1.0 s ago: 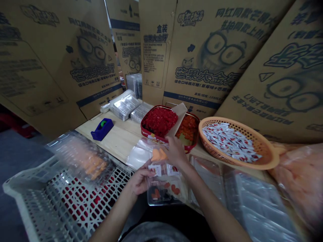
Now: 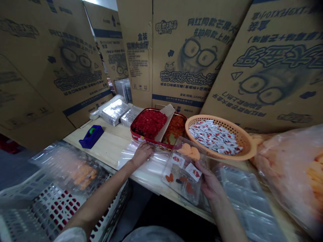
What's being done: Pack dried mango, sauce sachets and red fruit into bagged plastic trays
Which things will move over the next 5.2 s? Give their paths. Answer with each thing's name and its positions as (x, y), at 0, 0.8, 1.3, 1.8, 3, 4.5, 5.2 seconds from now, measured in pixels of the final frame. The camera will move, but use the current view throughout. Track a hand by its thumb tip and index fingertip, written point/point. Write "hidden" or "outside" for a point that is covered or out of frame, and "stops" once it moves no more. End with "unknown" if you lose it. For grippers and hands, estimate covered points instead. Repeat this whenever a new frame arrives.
filled clear plastic tray: (184, 171) (184, 158) (171, 131) (170, 134) (163, 143) (156, 146) (156, 146)
clear plastic bag: (146, 163) (144, 173) (145, 171) (145, 175) (139, 182) (145, 195) (147, 187)
left hand: (154, 154)/(155, 155) (143, 151)/(144, 160) (150, 165)/(143, 165) (146, 165)/(142, 167) (141, 160)/(139, 158) (144, 162)/(147, 162) (144, 154)/(148, 155)
right hand: (194, 162)/(194, 157) (193, 150)/(192, 148) (183, 129)/(180, 127) (181, 133)/(181, 132) (169, 142)/(171, 137) (163, 138)/(165, 136) (163, 137)/(167, 136)

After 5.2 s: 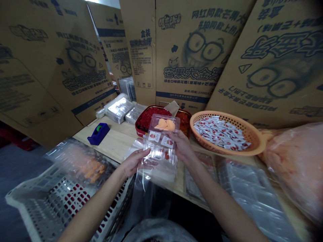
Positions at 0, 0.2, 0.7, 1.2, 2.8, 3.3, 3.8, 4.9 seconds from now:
filled clear plastic tray: (161, 141) (158, 147) (155, 158) (149, 185) (79, 171) (80, 170) (81, 168) (83, 169)
clear plastic bag: (154, 178) (153, 172) (154, 169) (149, 181) (77, 167) (78, 166) (78, 165) (81, 166)
left hand: (150, 149)/(154, 150) (150, 148)/(153, 147) (147, 148)/(149, 147) (144, 148)/(146, 148) (88, 175)/(88, 169) unknown
right hand: (169, 133)/(172, 131) (164, 138)/(167, 136) (164, 134)/(164, 127) (153, 152)/(157, 156) (239, 161)/(239, 160) (236, 165)/(232, 162) (235, 165)/(233, 165) unknown

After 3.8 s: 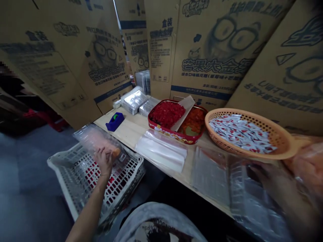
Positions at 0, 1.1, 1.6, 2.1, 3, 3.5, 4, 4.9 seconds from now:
filled clear plastic tray: (101, 148) (103, 149) (114, 156) (129, 166) hidden hidden hidden hidden
clear plastic bag: (99, 145) (101, 146) (113, 154) (128, 163) hidden hidden hidden hidden
clear plastic compartment tray: (255, 198) (255, 198) (261, 200) (268, 203) (286, 202) (285, 205) (260, 192) (228, 176)
left hand: (112, 152)/(110, 152) (116, 157)/(117, 155) unknown

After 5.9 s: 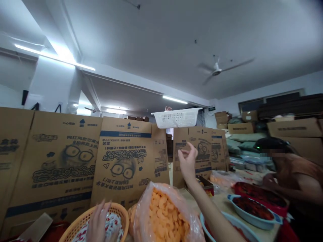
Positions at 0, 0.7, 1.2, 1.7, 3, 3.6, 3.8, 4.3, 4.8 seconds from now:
white plastic basket: (176, 118) (172, 128) outside hidden outside stops
left hand: (125, 206)/(124, 189) (179, 134)/(175, 128) outside/(297, 208) unknown
right hand: (180, 152)/(186, 145) outside unknown

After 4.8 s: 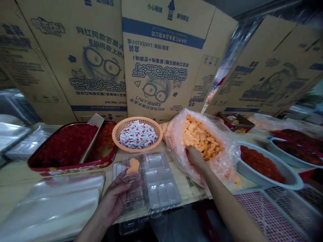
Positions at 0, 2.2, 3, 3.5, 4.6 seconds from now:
clear plastic compartment tray: (132, 192) (64, 209) (52, 209) (49, 209) (52, 199)
dried mango slice: (133, 166) (52, 192) (38, 194) (36, 191) (35, 185)
dried mango slice: hidden (58, 183) (42, 183) (40, 182) (43, 175)
left hand: (131, 185)/(129, 170) (41, 214)/(44, 198) (24, 218)/(27, 202) (23, 221)/(25, 199) (26, 209)/(27, 192)

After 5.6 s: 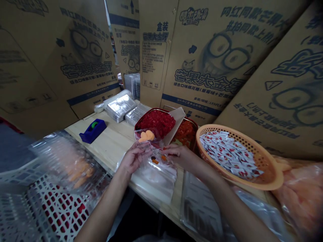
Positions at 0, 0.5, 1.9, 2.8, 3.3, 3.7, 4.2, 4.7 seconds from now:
clear plastic compartment tray: (153, 153) (150, 155) (150, 152) (194, 168) (191, 171) (186, 168) (185, 170) (176, 174)
dried mango slice: (143, 137) (145, 136) (142, 138) (186, 149) (183, 153) (179, 150) (179, 151) (172, 155)
dried mango slice: (150, 135) (152, 135) (149, 135) (195, 150) (192, 150) (189, 150) (189, 152) (181, 156)
dried red fruit pieces: (154, 160) hidden (150, 165) (194, 184) (192, 187) (187, 185) (185, 187) (174, 193)
orange-red dried fruit pieces: (164, 158) hidden (159, 160) (207, 185) (205, 187) (199, 185) (197, 188) (187, 193)
white and red sauce sachet: hidden hidden hidden (210, 154) (185, 165) (177, 163) (175, 165) (167, 169)
white and red sauce sachet: hidden hidden hidden hidden hidden hidden (210, 153) (185, 173)
left hand: (145, 151)/(145, 142) (147, 151)/(147, 141) (141, 152)/(141, 142) (181, 155)/(187, 155) (178, 153)/(187, 157) (173, 153)/(180, 155) (172, 153)/(180, 156) (163, 158)/(172, 160)
right hand: (166, 156)/(158, 155) (155, 159)/(145, 158) (210, 143)/(209, 138) (210, 154)/(209, 156) (190, 162)/(188, 153) (213, 157)/(210, 153) (213, 149)/(208, 151) (209, 171)/(201, 161)

